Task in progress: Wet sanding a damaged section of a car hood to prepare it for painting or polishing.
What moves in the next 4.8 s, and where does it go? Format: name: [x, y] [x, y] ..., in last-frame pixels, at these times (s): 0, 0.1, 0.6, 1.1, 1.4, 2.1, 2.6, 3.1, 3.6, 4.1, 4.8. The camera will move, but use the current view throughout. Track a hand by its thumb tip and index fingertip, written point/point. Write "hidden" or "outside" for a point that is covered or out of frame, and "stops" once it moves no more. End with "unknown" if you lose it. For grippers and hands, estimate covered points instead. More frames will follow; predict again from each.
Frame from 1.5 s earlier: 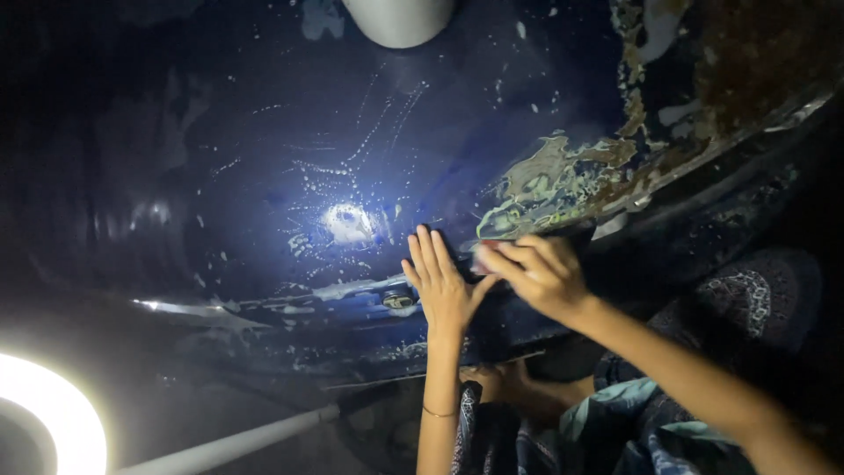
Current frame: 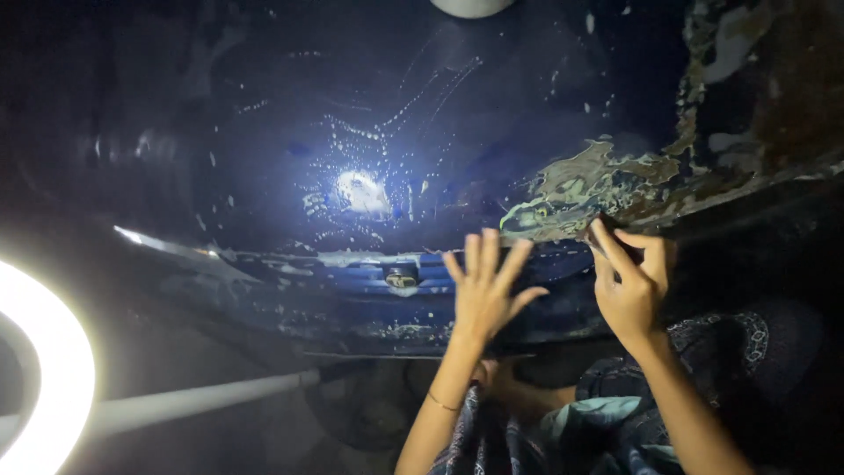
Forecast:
folded red sandpaper: [605, 234] [604, 237] [625, 262] [629, 259] [686, 263] [688, 268] [691, 256] [580, 160] [528, 238] [544, 250] [557, 246]
left hand: [543, 291]/[528, 241] [558, 295]/[547, 249] [533, 260]/[475, 219] [585, 284]/[546, 223] [513, 242]/[445, 216] [591, 211]/[519, 153] [571, 186]/[505, 142] [591, 300]/[608, 278] [486, 249]/[461, 216] stops
right hand: [600, 239]/[593, 223] [597, 241]/[593, 225] [617, 260]/[624, 236] [617, 264]/[628, 250] [671, 274]/[679, 281] [674, 276]/[682, 278] [681, 261]/[682, 264] [589, 174]/[576, 150] [546, 240]/[524, 231] [554, 250]/[535, 242] [542, 239]/[546, 238]

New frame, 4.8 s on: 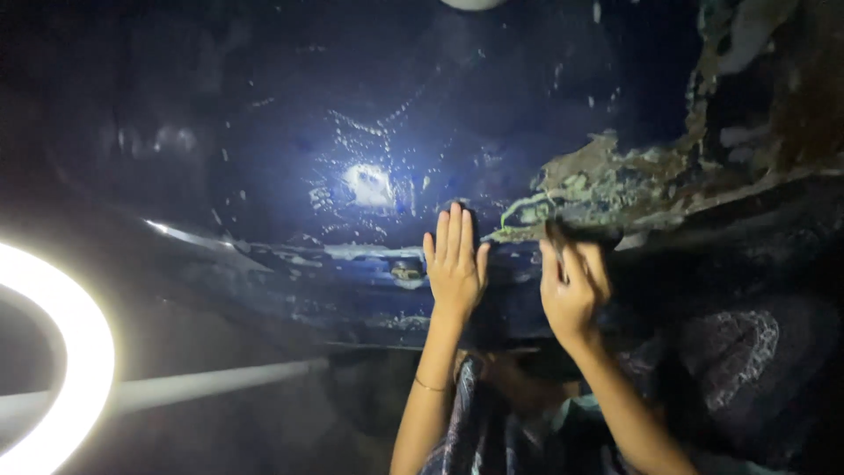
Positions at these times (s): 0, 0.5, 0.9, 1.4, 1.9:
folded red sandpaper: [559, 245] [558, 241] [551, 251] [573, 216] [564, 232]
right hand: [544, 238]/[549, 237] [560, 228]/[579, 225] [555, 238]/[570, 244] [575, 201]/[596, 205] [576, 215]/[589, 226]

